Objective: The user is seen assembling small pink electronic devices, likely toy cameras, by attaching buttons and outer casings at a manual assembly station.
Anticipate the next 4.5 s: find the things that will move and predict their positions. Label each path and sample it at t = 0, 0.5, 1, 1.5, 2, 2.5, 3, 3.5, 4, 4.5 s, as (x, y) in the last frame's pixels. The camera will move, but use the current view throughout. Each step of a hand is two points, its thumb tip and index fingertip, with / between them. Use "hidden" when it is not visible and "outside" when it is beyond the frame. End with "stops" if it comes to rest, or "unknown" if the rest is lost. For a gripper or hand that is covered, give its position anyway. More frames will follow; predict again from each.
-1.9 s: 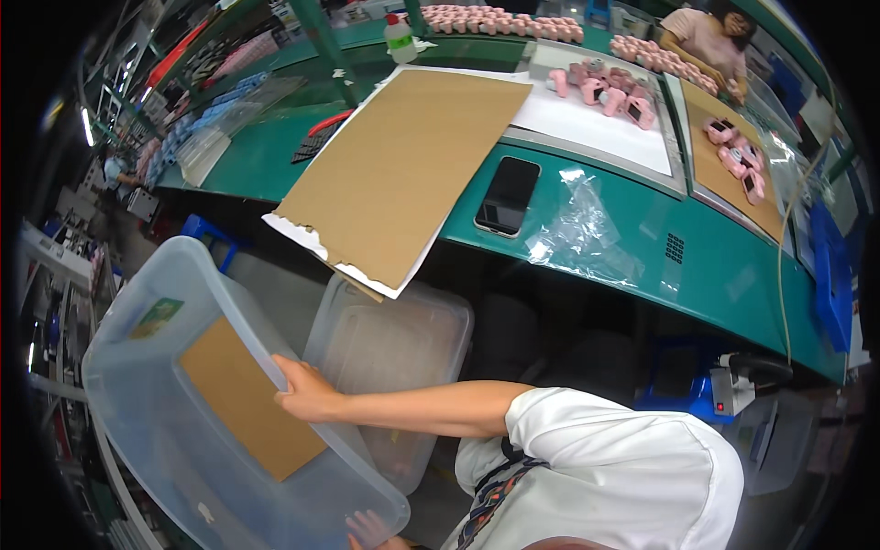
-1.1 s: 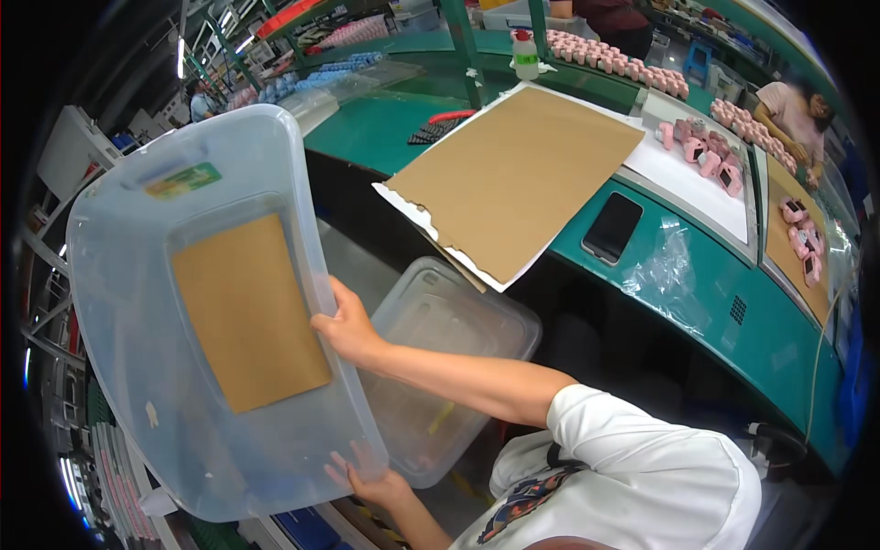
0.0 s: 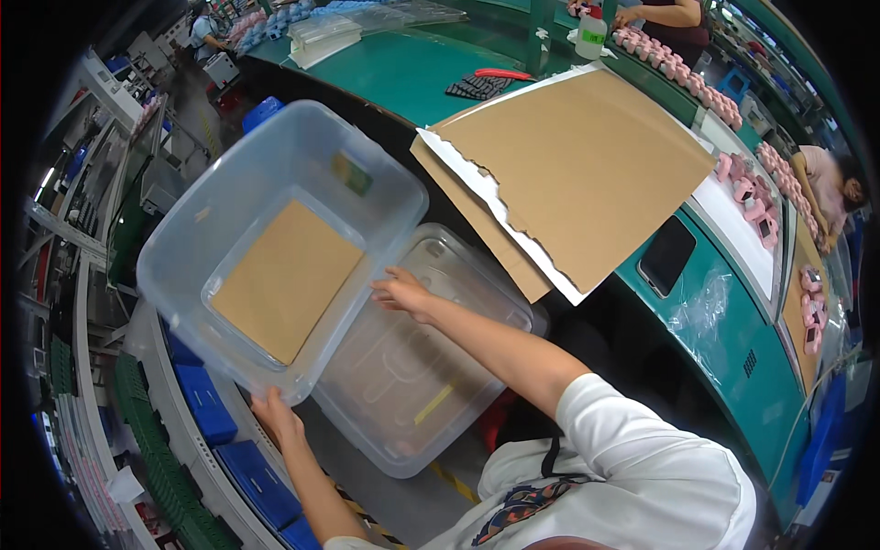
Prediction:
clear plastic bin with cardboard liner: (282, 250) (326, 234) (321, 242) (332, 254) stops
clear plastic lid with yellow label: (419, 355) (419, 355) (419, 355) (422, 348) (420, 348) (411, 349) (415, 367) (383, 423) (391, 440) (393, 437)
brown cardboard sheet: hidden hidden hidden hidden hidden hidden hidden (452, 297) (441, 305) (437, 309)
left hand: (272, 387)/(258, 372) (270, 314)/(271, 310) (293, 340)/(286, 339) (353, 426)/(333, 427) (337, 423)/(343, 432) (316, 429)/(322, 438) (348, 462)/(337, 471) (328, 512)/(324, 522) (342, 519)/(346, 528) (349, 521)/(358, 527)
right hand: (378, 283)/(381, 271) (524, 312)/(524, 303) (533, 321)/(544, 308) (537, 318)/(543, 318) (535, 296)/(545, 294) (514, 297)/(520, 283) (515, 308)/(520, 288) (466, 355)/(461, 333) (504, 322)/(511, 301) (496, 326)/(509, 310)

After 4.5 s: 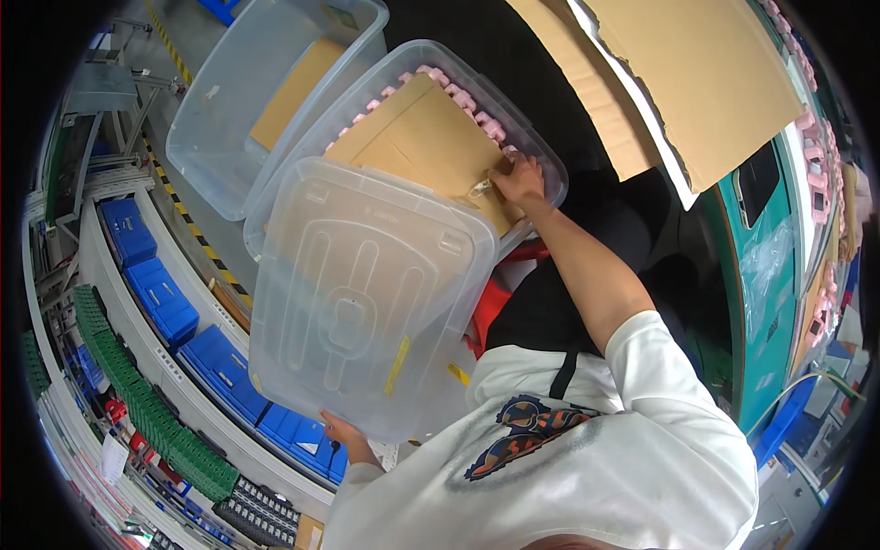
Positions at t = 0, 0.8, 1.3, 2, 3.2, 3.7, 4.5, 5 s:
clear plastic lid with yellow label: (362, 302) (368, 306) (365, 271) (348, 263) (341, 295) (286, 196) (253, 100) (280, 91)
brown cardboard sheet: (419, 148) (405, 167) (638, 138) (832, 177) (742, 80) stops
left hand: (321, 410)/(331, 414) (340, 402)/(353, 394) (337, 370)/(353, 375) (328, 364)/(345, 368) (331, 378)/(343, 380) (252, 315)/(257, 320) (212, 229)/(202, 218) (430, 266)/(424, 244)
right hand: (496, 177)/(513, 160) (522, 221)/(527, 199) unknown

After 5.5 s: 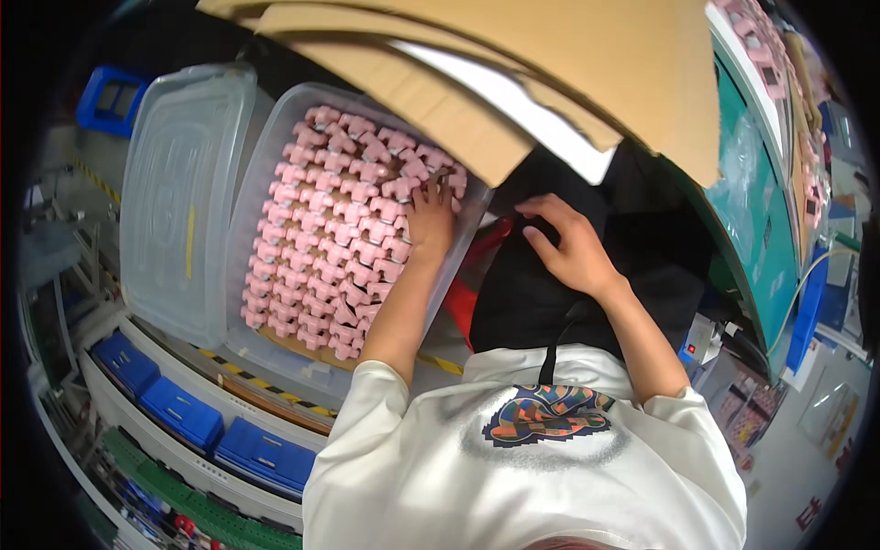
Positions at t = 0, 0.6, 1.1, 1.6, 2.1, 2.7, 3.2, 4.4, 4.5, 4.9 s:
pink toy camera: hidden hidden (565, 311) (695, 325) (688, 310) (685, 341) (666, 346) (806, 233) (802, 222) (811, 196)
pink toy camera: hidden hidden (560, 266) (688, 333) (671, 308) (688, 312) (693, 313) (800, 179) (798, 176) (806, 158)
left hand: (449, 211)/(443, 187) (428, 216)/(433, 189) (552, 304)/(577, 266) (678, 336)/(710, 320) (685, 302)/(676, 293) (700, 304)/(698, 300) (708, 300)/(706, 300) (807, 183)/(804, 164) (808, 179)/(804, 159) (810, 162)/(800, 139)
right hand: (533, 234)/(520, 214) (559, 239)/(554, 223) (595, 278)/(568, 271) (695, 328)/(692, 316) (696, 313)/(692, 307) (691, 344)/(688, 337) (672, 351)/(668, 343) (809, 238)/(806, 234) (805, 223)/(802, 221) (808, 193)/(806, 193)

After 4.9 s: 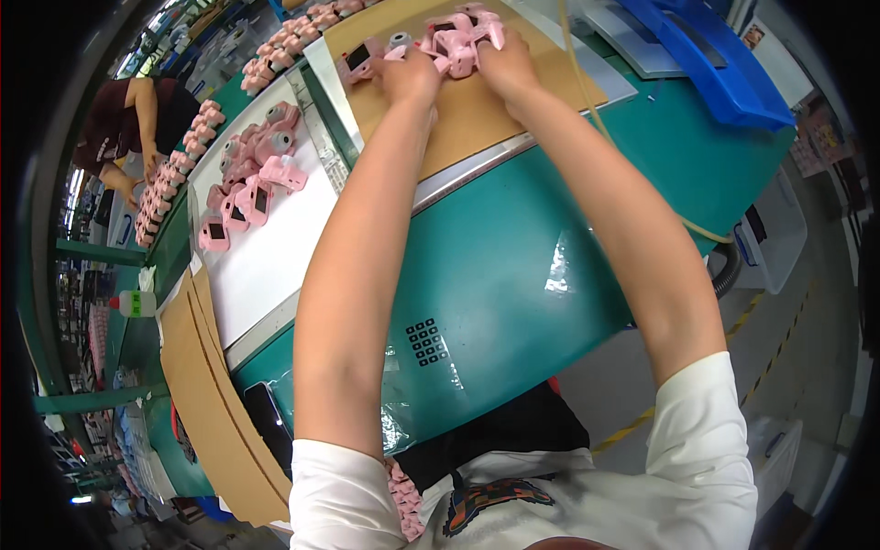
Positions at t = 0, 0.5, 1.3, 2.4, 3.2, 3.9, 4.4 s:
pink toy camera: (488, 33) (501, 51) hidden hidden hidden hidden hidden
pink toy camera: hidden hidden hidden (404, 457) (380, 500) (507, 412) (606, 314)
clear sheet of black stickers: (425, 342) (425, 342) (425, 342) (425, 342) (425, 342) (425, 342) (433, 365)
left hand: (410, 55)/(388, 61) (321, 185)/(344, 157) (406, 508)/(401, 504) (412, 459)/(400, 456) (372, 506)/(367, 493) (550, 376)/(562, 376) (601, 299)/(612, 301)
right hand: (477, 48)/(487, 40) (485, 76)/(478, 62) (461, 368)/(444, 354) (467, 360)/(453, 349) (464, 370)/(451, 362) (441, 378)/(443, 376) (441, 384)/(446, 383)

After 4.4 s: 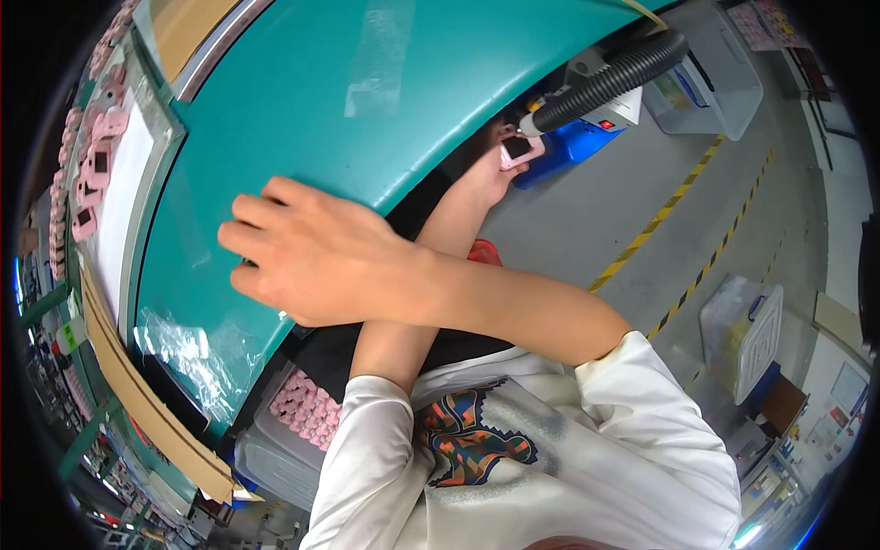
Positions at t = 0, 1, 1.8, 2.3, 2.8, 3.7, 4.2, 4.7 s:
pink toy camera: (521, 148) (376, 383) (384, 375) (353, 389) (317, 359) (297, 370) (324, 402) (309, 413)
clear sheet of black stickers: (255, 253) (288, 297) (303, 310) (293, 319) (260, 271) hidden hidden hidden
small black lens sticker: hidden hidden hidden hidden (290, 265) (270, 304) (310, 376) (311, 395)
left hand: (509, 131)/(525, 131) (330, 327)/(349, 281) (330, 319)/(361, 291) (314, 329)/(347, 317) (271, 285)/(312, 274) (241, 354)/(269, 298) (296, 397)/(298, 316) (341, 397)/(295, 334)
right hand: (276, 271)/(281, 267) (337, 303)/(305, 302) (349, 306)/(328, 310) (341, 316)/(321, 321) (307, 267)/(295, 267) (295, 292)/(271, 288) (336, 363)/(323, 381) (341, 381)/(332, 399)

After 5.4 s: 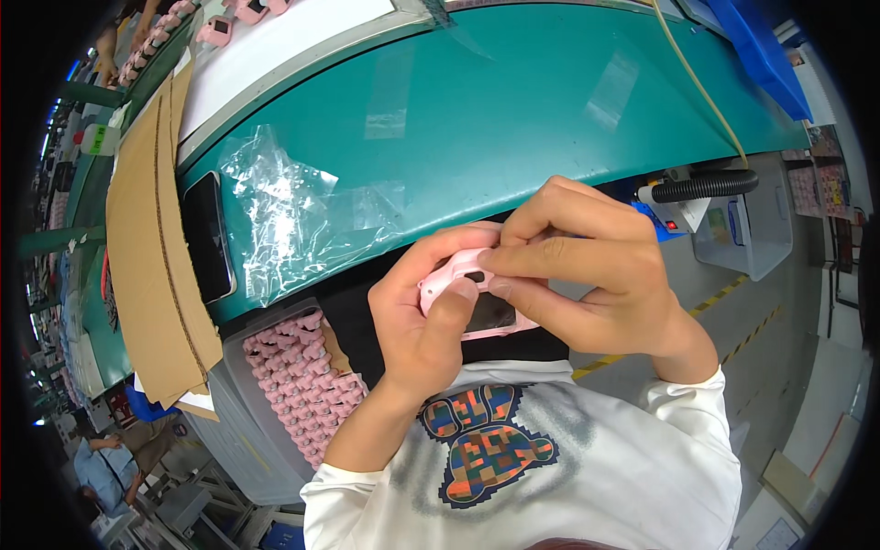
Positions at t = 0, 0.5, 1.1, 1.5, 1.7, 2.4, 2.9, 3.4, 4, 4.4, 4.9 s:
pink toy camera: (474, 296) (452, 294) (436, 284) (547, 13) outside outside outside outside outside hidden hidden
clear sheet of black stickers: hidden hidden hidden hidden hidden hidden hidden hidden (448, 120) (476, 195) (483, 214)
left hand: (467, 291)/(483, 232) (466, 282)/(473, 242) (442, 244)/(448, 215) (403, 288)/(398, 219) (472, 355)/(478, 316) (446, 341)/(454, 321) (453, 342)/(459, 321) (510, 364)/(521, 350) (486, 318)/(490, 299) (481, 243)/(493, 222) (481, 257)/(491, 236)
right hand: (507, 281)/(499, 273) (483, 275)/(471, 264) (507, 272)/(481, 224) (586, 49)/(581, 27) outside outside outside (484, 93)/(490, 48) (517, 171)/(521, 172) (519, 270)/(516, 266) (522, 258)/(501, 222)

